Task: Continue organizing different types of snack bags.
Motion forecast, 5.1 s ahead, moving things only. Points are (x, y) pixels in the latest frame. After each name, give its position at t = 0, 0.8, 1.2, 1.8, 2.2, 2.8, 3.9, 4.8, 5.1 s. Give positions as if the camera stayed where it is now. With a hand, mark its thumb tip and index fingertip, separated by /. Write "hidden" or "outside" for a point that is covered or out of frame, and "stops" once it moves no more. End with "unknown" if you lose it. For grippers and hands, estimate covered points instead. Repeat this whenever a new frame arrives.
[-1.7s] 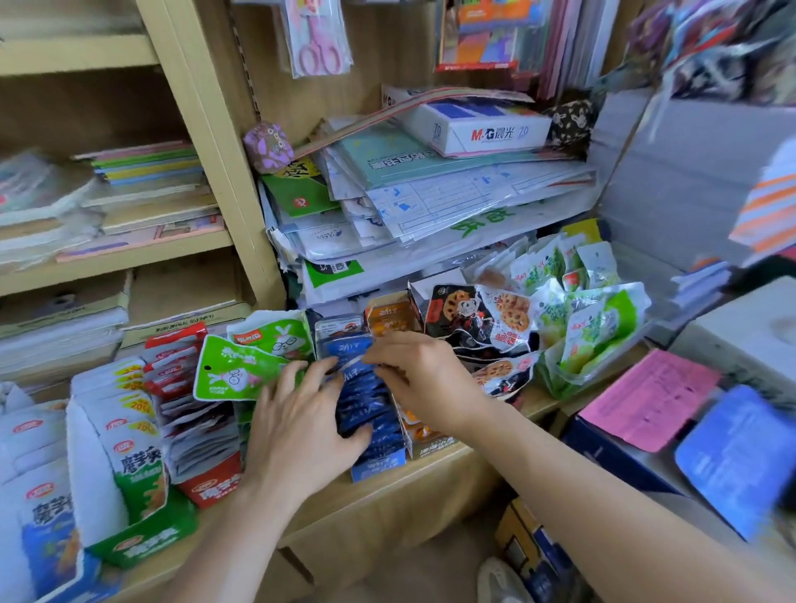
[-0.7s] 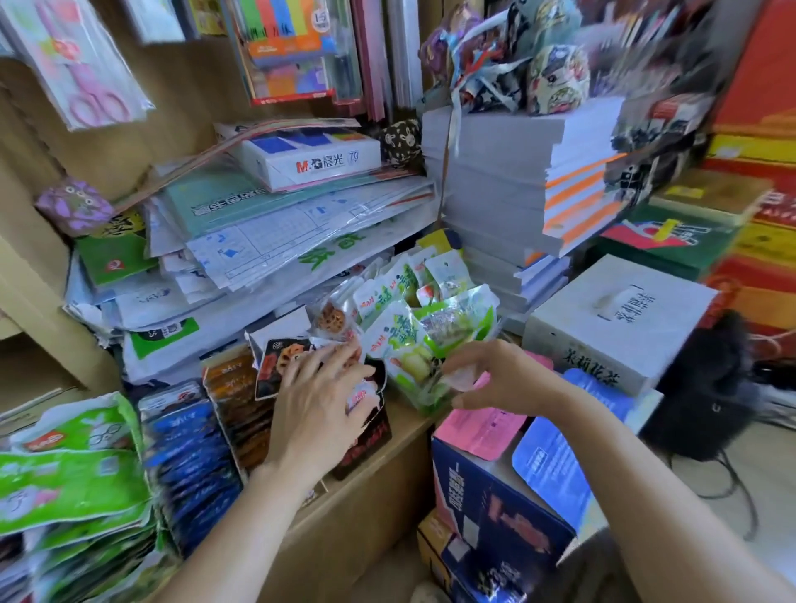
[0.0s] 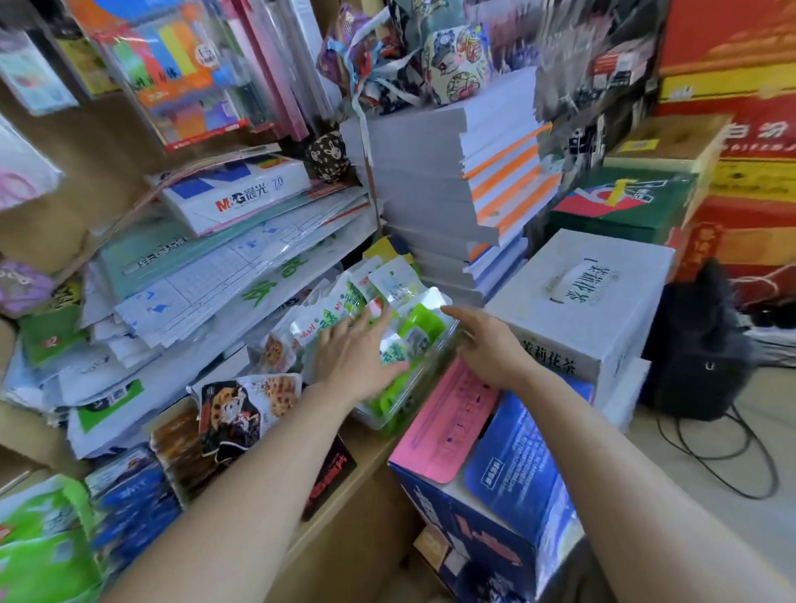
left hand: (410, 361)/(388, 302) (412, 421)/(419, 384) (386, 369)/(367, 342) (388, 406)/(392, 375) (395, 420)/(395, 384) (365, 376)/(351, 380) (409, 421)/(433, 390) (409, 402)/(430, 379) (423, 384)/(392, 317)
right hand: (468, 347)/(443, 308) (445, 342)/(438, 295) (388, 399)/(384, 375) (385, 411)/(389, 374) (392, 430)/(373, 357) (399, 386)/(401, 324) (420, 320)/(399, 292) (466, 335)/(444, 331) (465, 335)/(449, 345)

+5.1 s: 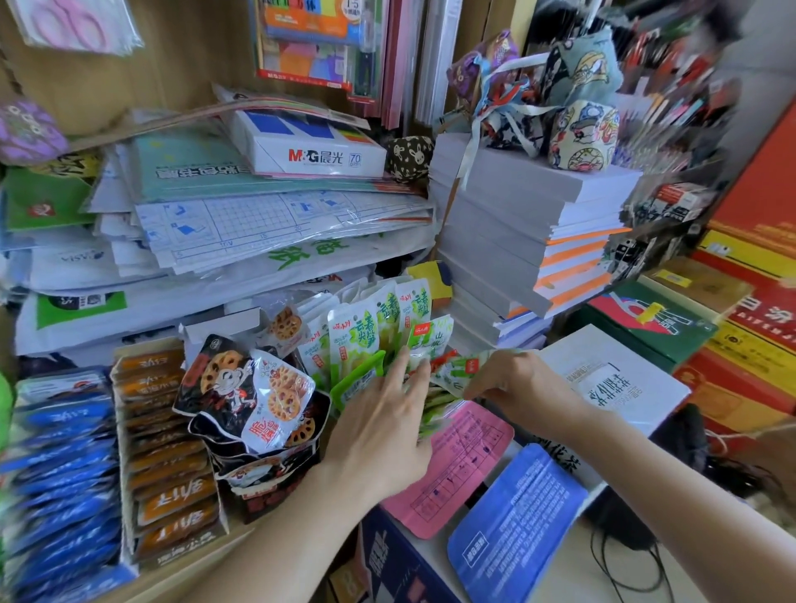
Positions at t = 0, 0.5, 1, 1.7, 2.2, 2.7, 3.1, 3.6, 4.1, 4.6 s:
red and white konjac snack packet: hidden (423, 369) (430, 348) (443, 312) (358, 384) outside outside outside outside outside
left hand: (435, 427)/(431, 347) (445, 461)/(466, 394) (440, 460)/(439, 399) (413, 434)/(421, 388) (248, 503)/(255, 459) outside outside outside outside outside
right hand: (485, 391)/(468, 396) (450, 365)/(437, 354) (413, 376)/(408, 379) (465, 300)/(470, 311) (397, 370)/(408, 387) outside outside outside outside outside

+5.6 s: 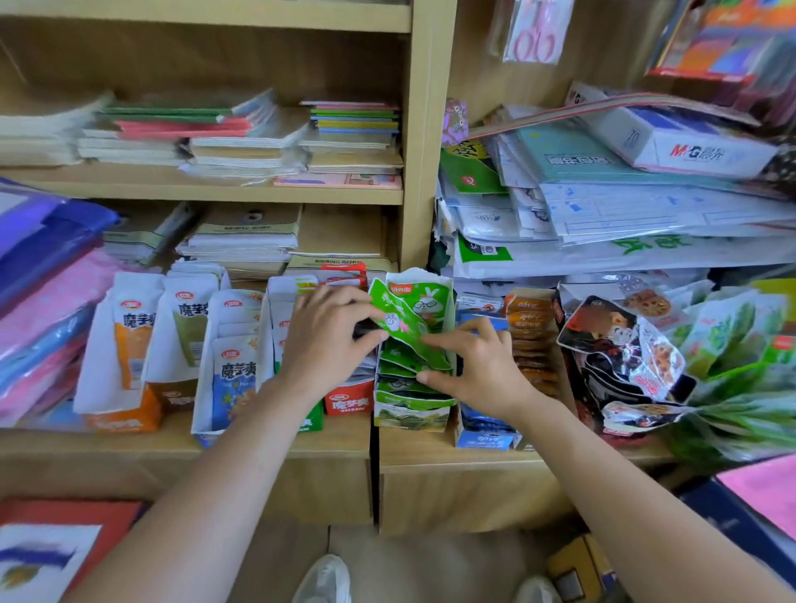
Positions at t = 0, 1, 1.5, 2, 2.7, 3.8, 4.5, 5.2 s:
orange and white snack box: (122, 358) (122, 358) (122, 358) (102, 368) (96, 359) (108, 372) hidden hidden
olive brown and white snack box: (184, 342) (184, 342) (179, 342) (162, 380) (172, 370) (176, 372) (176, 372) hidden
green and white snack box: (289, 348) (289, 348) (282, 365) (288, 366) (288, 366) (288, 366) (288, 366) hidden
left hand: (384, 332)/(382, 312) (278, 471)/(279, 393) (164, 438)/(171, 374) (117, 462)/(94, 418) (175, 449)/(119, 411) (415, 424)/(407, 402) (595, 444)/(596, 399) (651, 393)/(638, 375)
right hand: (417, 374)/(420, 334) (343, 445)/(335, 406) (309, 488)/(287, 421) (330, 464)/(295, 437) (369, 481)/(339, 436) (518, 434)/(515, 422) (693, 456)/(700, 428) outside

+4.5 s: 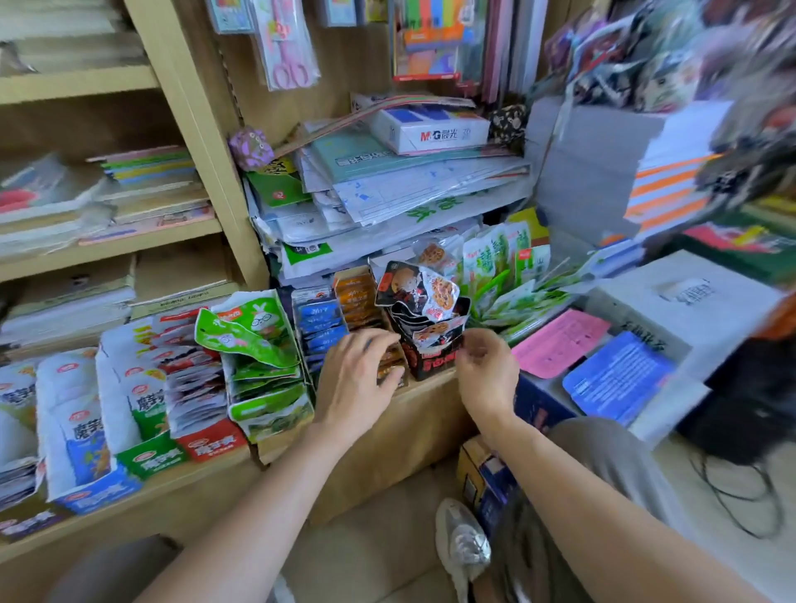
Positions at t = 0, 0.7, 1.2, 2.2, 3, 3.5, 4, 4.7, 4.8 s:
green and white snack packet with red logo: (531, 264) (531, 264) (531, 264) (531, 264) (533, 261) (532, 245) (530, 255) (541, 250) (540, 248)
left hand: (400, 366)/(394, 334) (438, 317)/(432, 308) (492, 305)/(480, 286) (529, 300)/(498, 299) (524, 251)/(530, 253) (520, 227)/(525, 220) (528, 250)/(524, 250) (537, 252)/(522, 259) (534, 248)/(522, 256)
right hand: (465, 348)/(466, 328) (531, 279)/(549, 291) (535, 318)/(529, 304) (567, 268)/(577, 248) (583, 272)/(576, 269) (601, 224)/(593, 224) (556, 271)/(547, 260) (602, 257)/(592, 233) (596, 271)/(584, 252)

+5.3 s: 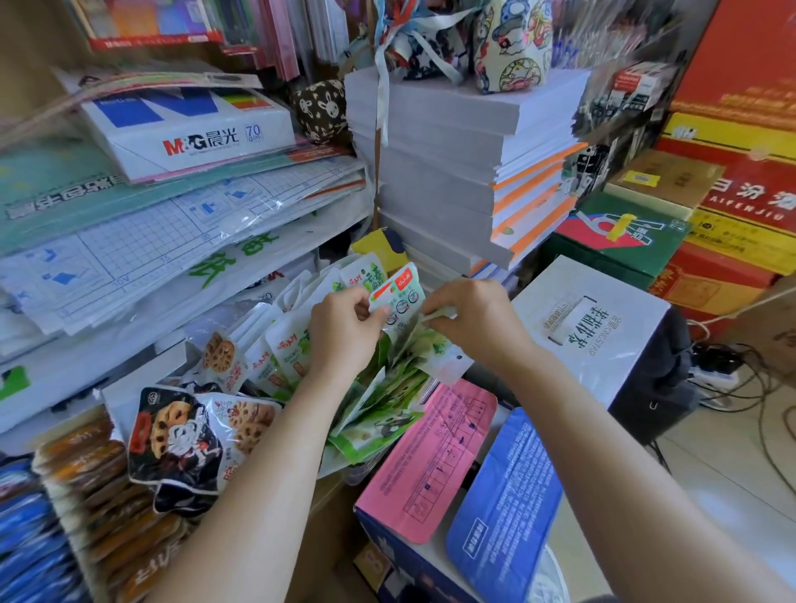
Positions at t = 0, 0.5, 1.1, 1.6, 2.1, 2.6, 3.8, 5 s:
white and green bamboo shoot packet: hidden hidden hidden hidden hidden (348, 396) (331, 395) (316, 361)
green and white snack packet with red logo: (397, 305) (397, 292) (388, 293) (392, 288) (399, 296) (403, 294) (391, 306) (391, 306)
white-topped green snack packet: (417, 338) (414, 317) (420, 310) (412, 319) (421, 313) (418, 317) stops
left hand: (387, 306)/(373, 321) (405, 309)/(377, 322) (395, 325)/(371, 325) (404, 316)/(383, 317) (411, 323)/(392, 319) (414, 350)/(399, 305) (304, 388)/(294, 355) (280, 374)/(294, 347)
right hand: (427, 316)/(424, 307) (483, 293)/(461, 261) (430, 292)/(445, 284) (475, 339)/(451, 311) (439, 289)/(441, 291) (446, 318)/(450, 294) (404, 381)/(400, 380) (366, 376)/(373, 378)

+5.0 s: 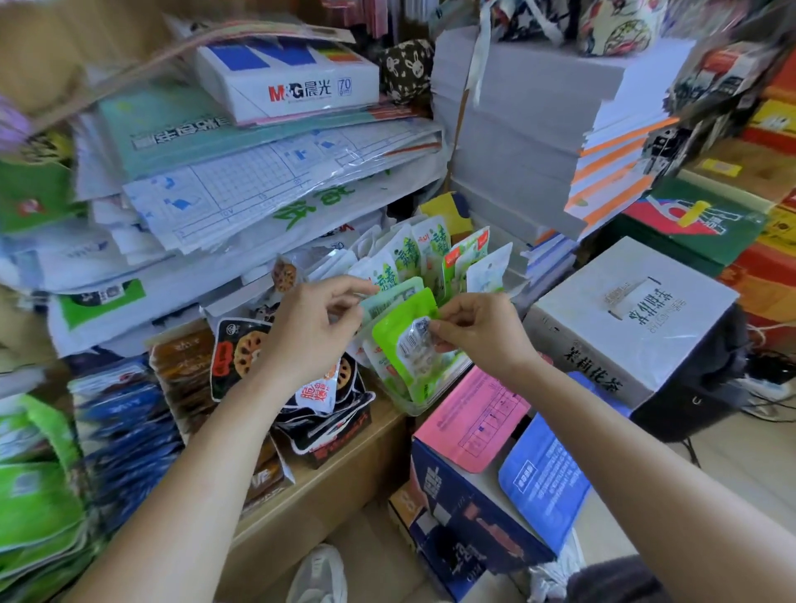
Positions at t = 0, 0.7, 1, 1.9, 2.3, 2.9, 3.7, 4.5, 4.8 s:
green panda snack packet: hidden (456, 333) (449, 347) (455, 273) (417, 336) (404, 362) (404, 365) (411, 349) (414, 361)
bright green snack packet with clear window: (413, 342) (405, 355) (396, 346) (401, 353) (381, 366) (373, 338) (373, 328) hidden hidden
pale translucent snack packet: hidden hidden hidden hidden hidden (472, 330) (452, 329) (440, 292) (442, 302)
left hand: (361, 309)/(375, 286) (389, 336)/(381, 283) (389, 336)/(377, 283) (369, 328)/(368, 305) (355, 322)/(371, 300) (407, 340)/(397, 286) (385, 347)/(380, 323) (401, 307)/(391, 274) (414, 327)/(394, 276)
right hand: (432, 324)/(440, 326) (463, 369)/(459, 364) (475, 318)/(473, 322) (486, 262)/(487, 258) (439, 320)/(440, 317) (434, 371)/(436, 364) (470, 316)/(473, 320) (482, 311)/(484, 320) (478, 314)/(481, 320)

